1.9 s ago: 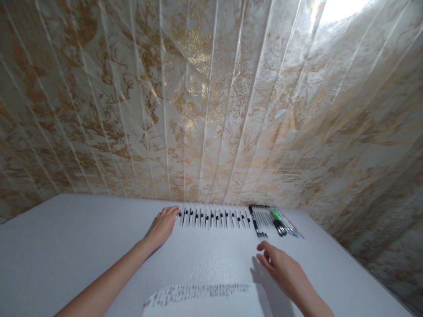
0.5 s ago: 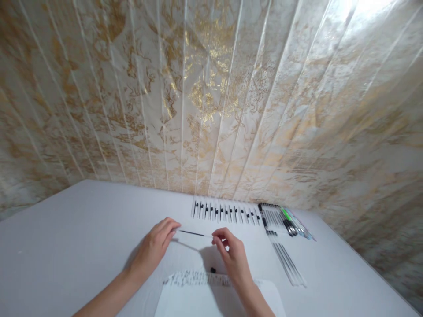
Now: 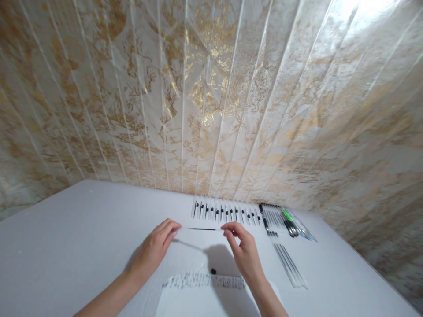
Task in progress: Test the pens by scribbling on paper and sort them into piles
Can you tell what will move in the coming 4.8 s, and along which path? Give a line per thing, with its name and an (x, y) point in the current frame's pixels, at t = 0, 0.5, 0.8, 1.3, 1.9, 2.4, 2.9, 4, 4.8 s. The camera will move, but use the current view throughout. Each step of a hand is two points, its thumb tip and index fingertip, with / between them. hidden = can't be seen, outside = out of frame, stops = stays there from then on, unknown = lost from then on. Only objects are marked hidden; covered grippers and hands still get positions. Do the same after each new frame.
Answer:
clear gel pen: (176, 229) (192, 244) (190, 242) (197, 247) (198, 255) (202, 252) (200, 256) (199, 251) (201, 252)
thin black ink refill: (204, 229) (196, 244) hidden hidden hidden hidden hidden hidden hidden
small black end plug: (213, 271) (213, 271) (211, 271) (208, 248) (205, 255) (205, 255) (206, 255) hidden (205, 252)
left hand: (175, 232)/(181, 233) (188, 246)/(197, 244) (186, 244)/(194, 243) (192, 251)/(202, 244) (193, 254)/(202, 256) (195, 256)/(203, 257) (195, 254)/(203, 256) (195, 254)/(202, 253) (191, 255)/(201, 252)
right hand: (227, 230)/(221, 232) (208, 249)/(204, 235) (221, 272)/(213, 269) (210, 251)/(206, 253) (208, 247)/(209, 267) (205, 246)/(209, 263) (208, 246)/(210, 265) (205, 248)/(211, 263) (203, 245)/(209, 270)

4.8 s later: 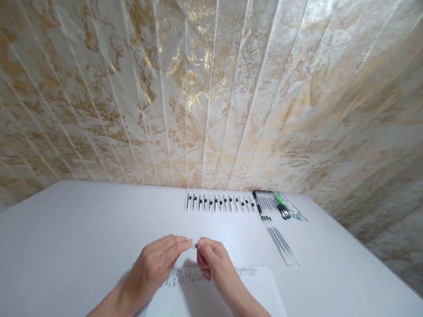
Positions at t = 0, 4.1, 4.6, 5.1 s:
clear gel pen: (193, 246) (265, 254) (238, 286) (241, 257)
small black end plug: (197, 246) (286, 253) (263, 272) (240, 226)
left hand: (182, 250)/(193, 246) outside/(204, 313) (204, 295)/(201, 311) (221, 299)/(219, 301)
right hand: (195, 239)/(203, 262) (243, 251)/(244, 253) (219, 293)/(220, 294) (227, 264)/(229, 276)

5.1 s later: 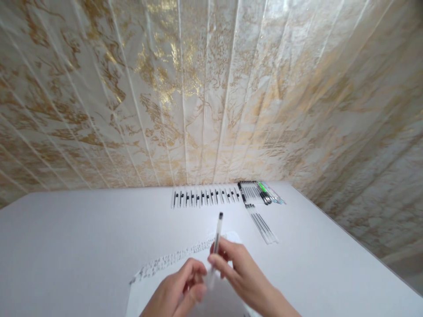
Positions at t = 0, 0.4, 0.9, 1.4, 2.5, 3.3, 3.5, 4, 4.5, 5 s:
clear gel pen: (217, 242) (267, 218) (269, 226) stops
clear gel pen: hidden (174, 196) (174, 194) (171, 199) (162, 232) (159, 225) (161, 225) (160, 225) (152, 232) (159, 224)
thin black ink refill: hidden (176, 197) (176, 197) (176, 197) (176, 197) (185, 218) (183, 221) (181, 220) (179, 224) hidden
left hand: (204, 282)/(204, 284) (174, 217)/(178, 209) (179, 195)/(177, 189) (167, 205)/(175, 202) (151, 237)/(163, 234) (153, 231)/(161, 234) (154, 232)/(163, 235) (154, 232)/(163, 235) (160, 233)/(167, 237) (158, 226)/(165, 225)
right hand: (209, 251)/(212, 261) (273, 218)/(274, 224) (271, 215)/(268, 219) (267, 215)/(264, 215) (160, 205)/(160, 201) (208, 215)/(204, 220) (206, 218)/(200, 223) (205, 215)/(200, 222) (200, 220)/(196, 227) (168, 196)/(168, 189)

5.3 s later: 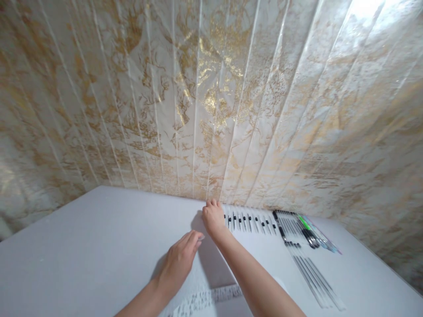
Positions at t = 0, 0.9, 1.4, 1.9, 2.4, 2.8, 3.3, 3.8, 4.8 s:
clear gel pen: (200, 240) (210, 258) (216, 273) (222, 280) (225, 281) (233, 288) (241, 295) (235, 293) (304, 286)
small black end plug: (209, 221) (219, 255) (224, 265) (230, 276) (236, 282) (242, 287) (248, 294) (243, 291) (331, 295)
left hand: (197, 243)/(204, 241) (210, 259)/(216, 265) (220, 277)/(216, 291) (227, 277)/(221, 291) (226, 280)/(224, 293) (232, 288)/(229, 302) (237, 295)/(239, 308) (233, 294)/(236, 305) outside
right hand: (197, 210)/(198, 203) (221, 258)/(219, 259) (221, 268)/(226, 278) (234, 262)/(232, 300) (232, 272)/(235, 289) (238, 280)/(242, 303) (248, 278)/(254, 305) (245, 284)/(250, 301) (287, 276)/(280, 272)

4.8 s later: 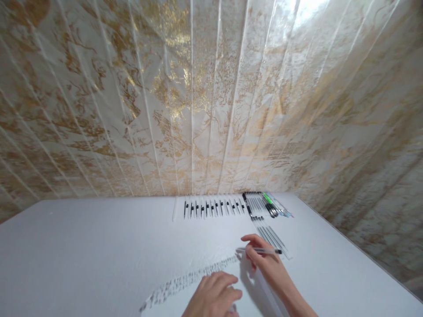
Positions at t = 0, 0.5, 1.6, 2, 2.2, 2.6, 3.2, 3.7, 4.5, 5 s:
clear gel pen: (260, 251) (264, 253) (263, 252) (263, 252) (263, 252) (264, 252) (271, 255) (251, 262) (230, 245) (286, 236)
small black end plug: (279, 252) (283, 253) (280, 252) (281, 252) (281, 252) (282, 251) (298, 263) (273, 257) (242, 227) hidden
left hand: (239, 311)/(243, 298) (240, 298)/(245, 277) (239, 294)/(245, 277) (239, 293)/(245, 277) (240, 295)/(246, 278) (239, 293)/(245, 276) (227, 253)/(231, 255) (227, 269)/(239, 269) (227, 262)/(226, 238) (228, 266)/(235, 256)
right hand: (247, 247)/(242, 245) (247, 250)/(248, 258) (247, 251)/(249, 258) (247, 253)/(250, 259) (248, 253)/(250, 259) (247, 253)/(250, 260) (250, 248)/(245, 249) (234, 264)/(231, 268) (222, 245)/(221, 255) (288, 233)/(281, 231)

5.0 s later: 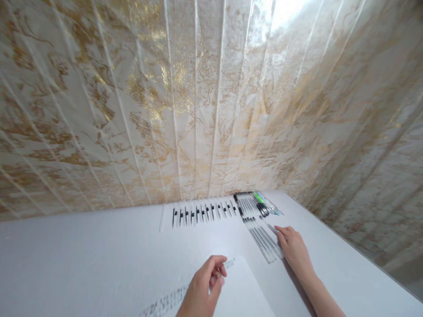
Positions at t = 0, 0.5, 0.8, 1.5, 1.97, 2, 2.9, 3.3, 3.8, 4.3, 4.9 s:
clear gel pen: (162, 218) (162, 218) (168, 212) (167, 220) (174, 266) (174, 266) (160, 258) (161, 257) (157, 257) (139, 237) (165, 251)
thin black ink refill: (173, 217) (173, 217) hidden hidden hidden hidden (190, 262) (192, 244) (176, 248) hidden hidden
small black end plug: (176, 213) (176, 213) hidden hidden hidden hidden hidden hidden hidden (147, 271) (177, 247)
left hand: (220, 277)/(227, 264) (219, 283)/(231, 276) (177, 221)/(184, 211) (165, 224)/(172, 218) (164, 273)/(185, 268) (164, 273)/(185, 267) (159, 260)/(158, 263) (160, 261)/(160, 263) (161, 257)/(160, 261) (132, 244)/(135, 241) (160, 256)/(163, 258)
right hand: (279, 232)/(272, 231) (272, 230)/(266, 226) (228, 235)/(222, 228) (210, 253)/(201, 249) (208, 262)/(199, 258) (208, 263)/(198, 260) (212, 244)/(209, 247) (209, 235)/(206, 237) (189, 241)/(188, 236) (149, 276)/(138, 281) (173, 250)/(170, 251)

